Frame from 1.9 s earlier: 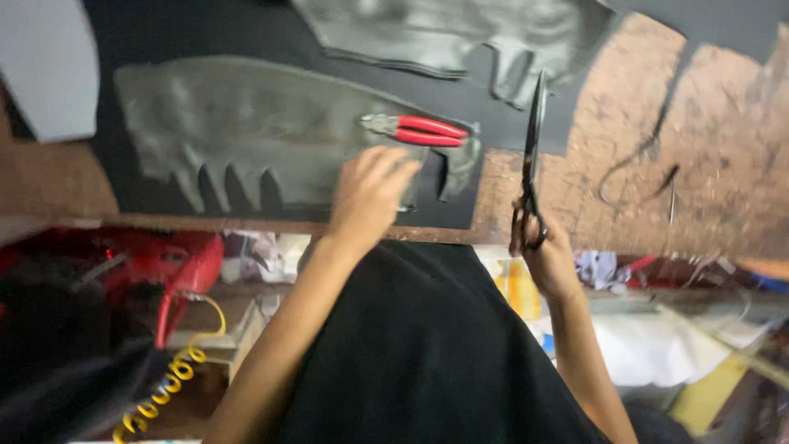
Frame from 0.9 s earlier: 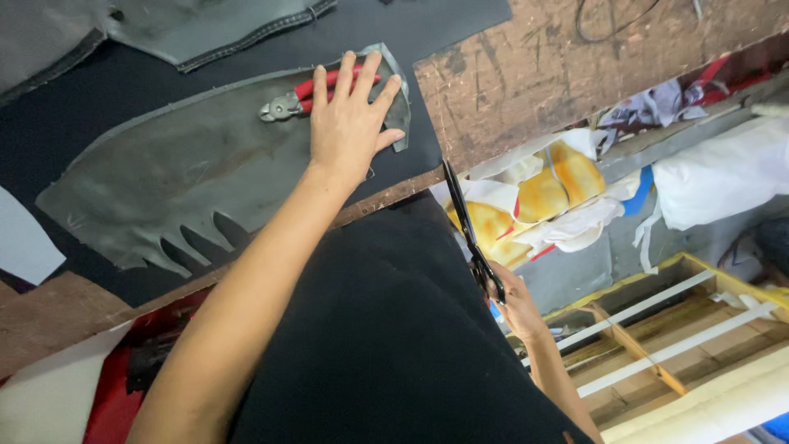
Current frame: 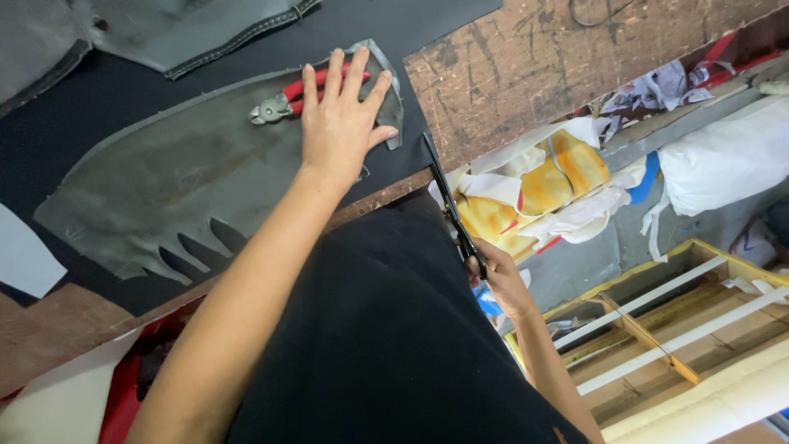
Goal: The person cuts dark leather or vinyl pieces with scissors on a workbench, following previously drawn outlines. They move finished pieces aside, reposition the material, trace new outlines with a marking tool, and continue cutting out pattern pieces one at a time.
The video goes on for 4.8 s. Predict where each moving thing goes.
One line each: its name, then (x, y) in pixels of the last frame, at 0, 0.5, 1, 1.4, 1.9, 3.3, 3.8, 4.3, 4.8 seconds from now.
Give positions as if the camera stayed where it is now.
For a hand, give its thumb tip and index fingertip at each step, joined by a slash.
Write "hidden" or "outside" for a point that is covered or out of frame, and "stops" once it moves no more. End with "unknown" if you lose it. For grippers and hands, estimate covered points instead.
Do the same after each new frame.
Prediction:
black tailor's scissors: (455, 215) (450, 194) (443, 173) (439, 155) (434, 135) (491, 17) (454, 23) (412, 40) (369, 50)
left hand: (391, 139)/(385, 74) (395, 140)/(390, 77) (397, 144)/(392, 81) (398, 145)/(392, 80) (401, 144)/(394, 80) (393, 130)/(395, 92) stops
right hand: (468, 258)/(458, 241) (462, 240)/(455, 224) (459, 221)/(448, 203) (453, 206)/(443, 191) (450, 188)/(442, 174) outside/(533, 4) outside/(494, 3) (488, 27)/(455, 26) (423, 50)/(407, 52)

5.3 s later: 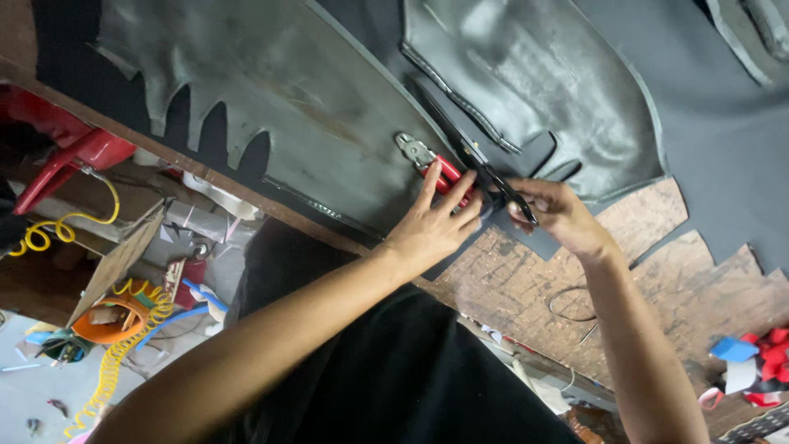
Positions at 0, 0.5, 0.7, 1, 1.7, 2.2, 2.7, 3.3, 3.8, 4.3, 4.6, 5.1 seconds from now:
black tailor's scissors: (478, 155) (461, 130) (462, 128) (464, 129) (428, 88) (402, 40) outside outside (472, 89) (382, 227) (330, 233) (181, 258)
left hand: (454, 235)/(474, 211) (456, 241)/(471, 213) (463, 240)/(477, 217) (361, 109)/(335, 41) (328, 106)/(282, 3) (331, 109)/(268, 3) (332, 107)/(273, 2) (328, 101)/outside (321, 93)/outside outside (29, 9)/outside (121, 114)/(126, 126)
right hand: (511, 209)/(497, 188) (502, 180)/(480, 163) (507, 176)/(478, 157) (517, 177)/(479, 156) (472, 122)/(453, 122) (454, 80)/(429, 69) (422, 13)/(392, 10) outside (523, 136)/(491, 134) (402, 269)/(383, 257) (340, 290)/(335, 270) (161, 322)/(179, 293)

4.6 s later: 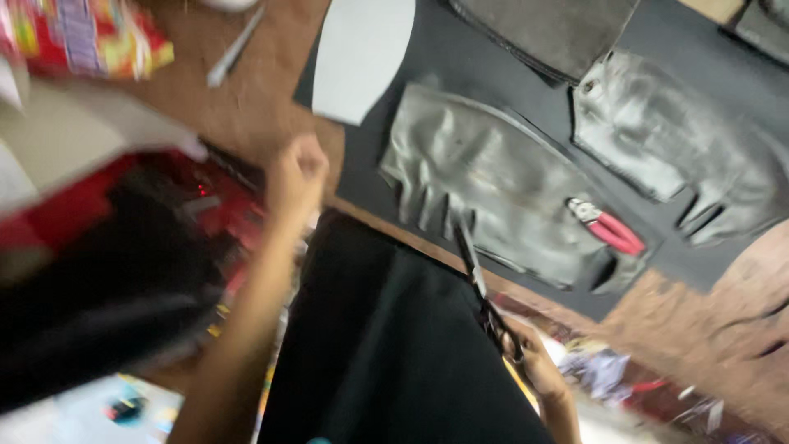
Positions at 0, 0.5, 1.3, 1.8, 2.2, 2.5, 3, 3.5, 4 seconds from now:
black tailor's scissors: (481, 290) (361, 318) (348, 258) (362, 220) (377, 177) (381, 172) (365, 300) (418, 334) (638, 322)
left hand: (322, 154)/(315, 138) (360, 211)/(356, 219) (351, 208)/(347, 219) (348, 211)/(343, 221) (347, 211)/(342, 221) (345, 212)/(341, 222) (332, 226)/(320, 225) (429, 225)/(427, 222) (536, 255)/(555, 256)
right hand: (502, 339)/(487, 323) (358, 377)/(359, 353) (325, 310)/(333, 294) (337, 275)/(344, 260) (353, 229)/(359, 214) (356, 223)/(362, 208) (353, 367)/(354, 341) (389, 375)/(381, 359) (598, 328)/(599, 318)

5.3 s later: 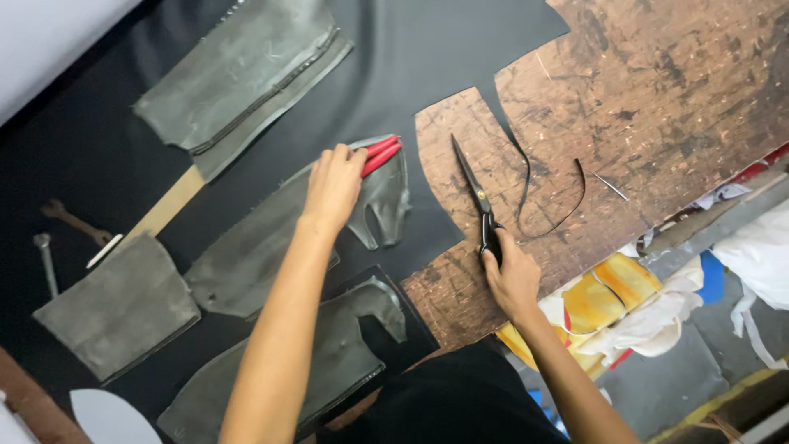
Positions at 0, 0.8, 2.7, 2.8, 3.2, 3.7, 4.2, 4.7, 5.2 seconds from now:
black tailor's scissors: (481, 203) (436, 282) stops
red-handled pliers: (372, 157) (348, 177) (348, 177) (348, 177) (348, 177) (348, 177) (348, 177) (348, 177) hidden
black vinyl panel with curved edge: (413, 343) (413, 343) (315, 353) (312, 353) (298, 365) (287, 377) stops
white marking pencil: (105, 250) (105, 250) hidden hidden (102, 252) (238, 304) (357, 350) (303, 398) (302, 417)
left hand: (359, 178)/(365, 148) (232, 414)/(205, 411) (305, 349)/(266, 329) (307, 348)/(268, 328) (297, 351)/(260, 331) outside (243, 434)/(229, 421) (271, 438)/(239, 395) (282, 439)/(246, 387)
right hand: (486, 250)/(497, 230) (469, 260)/(465, 230) unknown

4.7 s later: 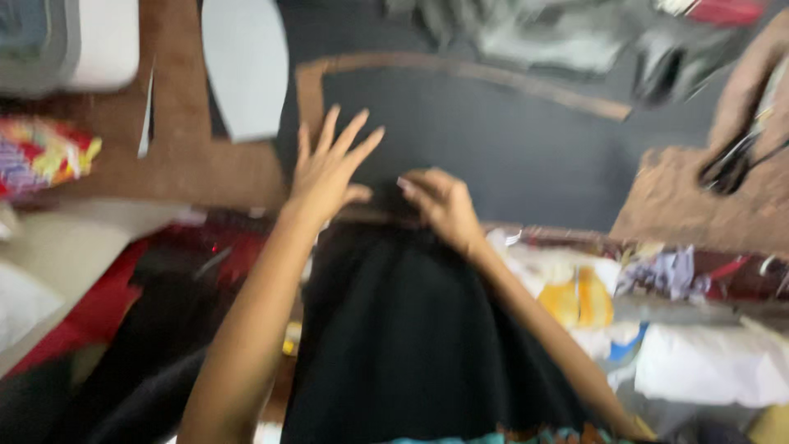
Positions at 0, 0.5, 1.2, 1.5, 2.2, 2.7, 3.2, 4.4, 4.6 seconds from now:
white marking pencil: (411, 189) (390, 207) (403, 189) (402, 190) (419, 212) (425, 206) (442, 220) (537, 236) (649, 226)
left hand: (367, 199)/(380, 132) (365, 210)/(385, 133) (368, 210)/(386, 133) (369, 210)/(387, 134) (371, 211)/(386, 135) (386, 222)/(419, 158) (386, 224)/(419, 159) (381, 178)/(385, 134) (346, 147)/(316, 103)
right hand: (406, 190)/(403, 179) (384, 206)/(382, 202) (399, 192)/(395, 185) (399, 193)/(395, 187) (408, 210)/(409, 205) (415, 203)/(417, 195) (432, 218)/(432, 212) (528, 239)/(527, 224) (612, 210)/(643, 206)

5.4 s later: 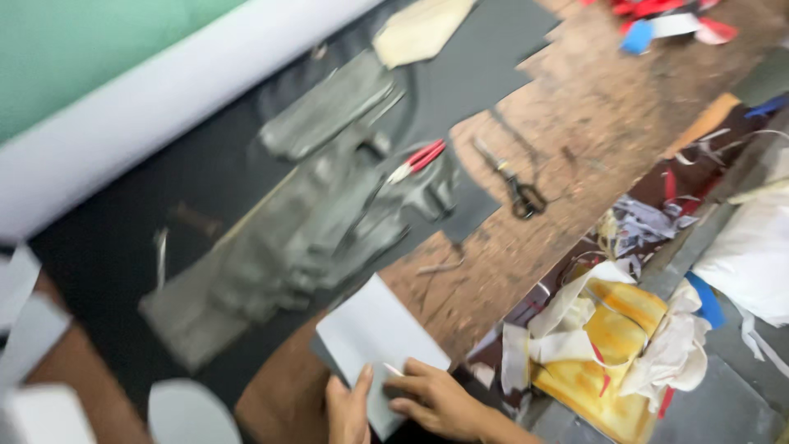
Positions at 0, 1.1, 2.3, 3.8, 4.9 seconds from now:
white marking pencil: (394, 371) (491, 249) (400, 303) (374, 287) (337, 267)
left hand: (367, 368)/(363, 354) (420, 283)/(416, 274) outside unknown
right hand: (401, 406)/(392, 387) (500, 258)/(484, 242) (397, 306)/(393, 296) (363, 282)/(359, 273) (323, 265)/(322, 254)

